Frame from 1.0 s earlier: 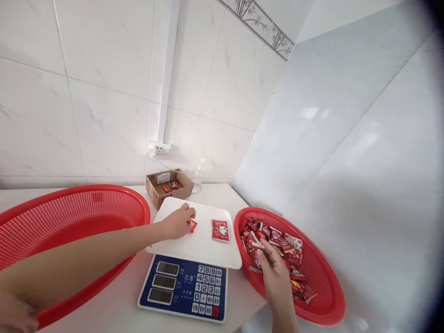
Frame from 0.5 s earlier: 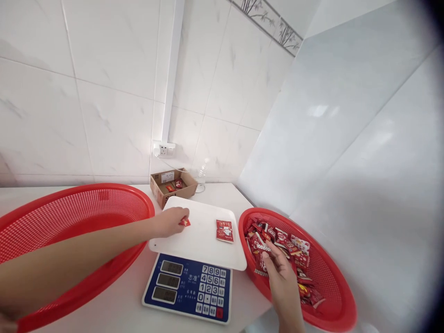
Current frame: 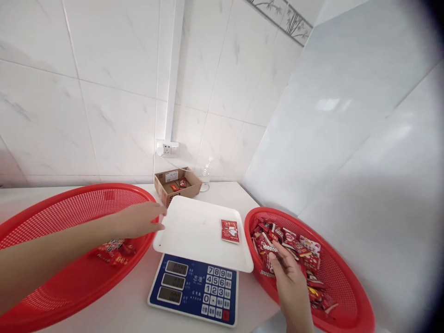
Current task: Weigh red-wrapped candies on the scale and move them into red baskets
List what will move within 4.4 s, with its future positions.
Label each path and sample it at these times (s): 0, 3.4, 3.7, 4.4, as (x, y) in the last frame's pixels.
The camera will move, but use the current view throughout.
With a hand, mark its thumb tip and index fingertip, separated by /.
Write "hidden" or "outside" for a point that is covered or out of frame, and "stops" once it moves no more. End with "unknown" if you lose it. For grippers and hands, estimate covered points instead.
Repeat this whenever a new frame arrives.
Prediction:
dark red Coco candy: (269, 246) (210, 231) stops
left hand: (162, 226)/(164, 221) (158, 239)/(164, 223) (159, 240)/(165, 225) (159, 246)/(167, 227)

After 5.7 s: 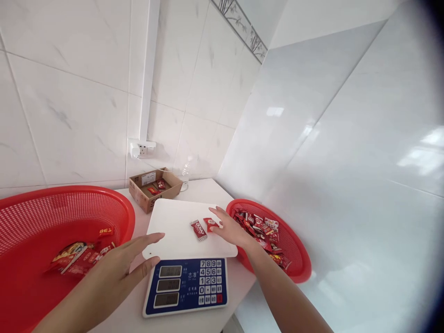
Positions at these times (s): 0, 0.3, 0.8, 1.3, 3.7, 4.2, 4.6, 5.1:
red candy with white round logo: (211, 224) (210, 224) (211, 224) (207, 222) (193, 227) stops
pink-red flat packet: hidden hidden hidden hidden hidden (261, 227) (263, 221) (225, 214)
right hand: (213, 229)/(209, 209) (216, 233)/(210, 215) (211, 232)/(209, 216) (203, 247)/(201, 224) (259, 256)/(253, 236) (254, 235)/(253, 223) (257, 226)/(256, 222) (219, 219)/(219, 215)

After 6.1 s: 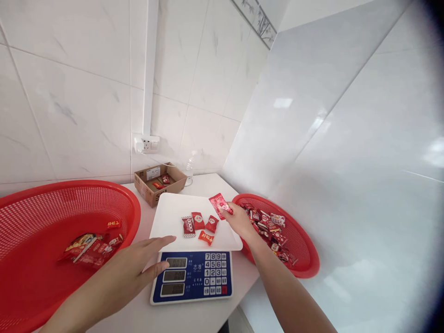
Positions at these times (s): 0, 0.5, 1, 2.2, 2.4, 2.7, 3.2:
pink-red flat packet: (220, 205) (214, 204) (212, 209) (211, 215) stops
left hand: (167, 259)/(173, 238) (165, 260)/(173, 238) (165, 262)/(173, 239) (164, 261)/(172, 238) (158, 247)/(165, 230) (154, 236)/(159, 225) (160, 240)/(161, 226)
right hand: (222, 209)/(221, 213) (219, 210)/(215, 207) (219, 212)/(213, 202) (230, 218)/(225, 212) (249, 230)/(246, 223) (253, 238)/(248, 240) (252, 237)/(246, 241)

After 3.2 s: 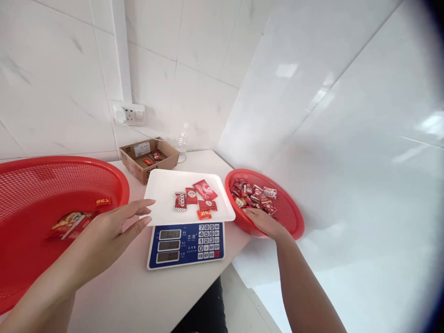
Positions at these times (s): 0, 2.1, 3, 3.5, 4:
right hand: (244, 209)/(238, 212) (248, 211)/(247, 209) (224, 195)/(221, 184) (242, 215)/(244, 213) (242, 214)/(245, 212)

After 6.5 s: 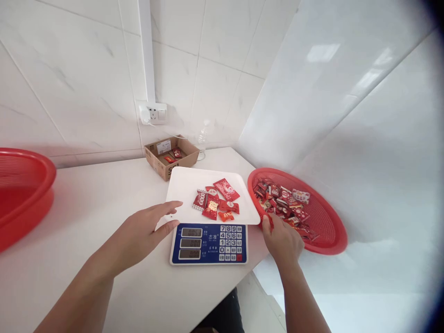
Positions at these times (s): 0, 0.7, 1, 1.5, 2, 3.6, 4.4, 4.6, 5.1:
empty red plastic basket: (10, 190) (10, 190) (10, 190) (10, 190) (10, 190) hidden (58, 225) stops
right hand: (267, 218)/(270, 216) (267, 217)/(269, 216) (264, 215)/(266, 205) (207, 219)/(206, 208) (223, 204)/(223, 197) (269, 215)/(268, 222) stops

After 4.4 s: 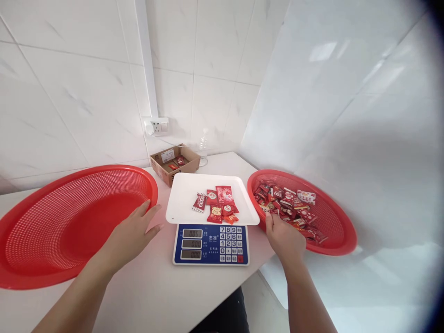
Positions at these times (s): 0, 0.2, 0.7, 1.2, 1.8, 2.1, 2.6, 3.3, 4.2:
dark red Coco candy: (200, 202) (200, 202) (202, 199) (205, 199) hidden hidden hidden (105, 217) (105, 217)
left hand: (159, 221)/(159, 205) (175, 217)/(175, 202) (205, 202)/(204, 194) (209, 204)/(207, 196) (210, 204)/(208, 196) (210, 204)/(208, 196) (168, 187)/(180, 181) (224, 219)/(222, 198) (210, 201)/(206, 194)

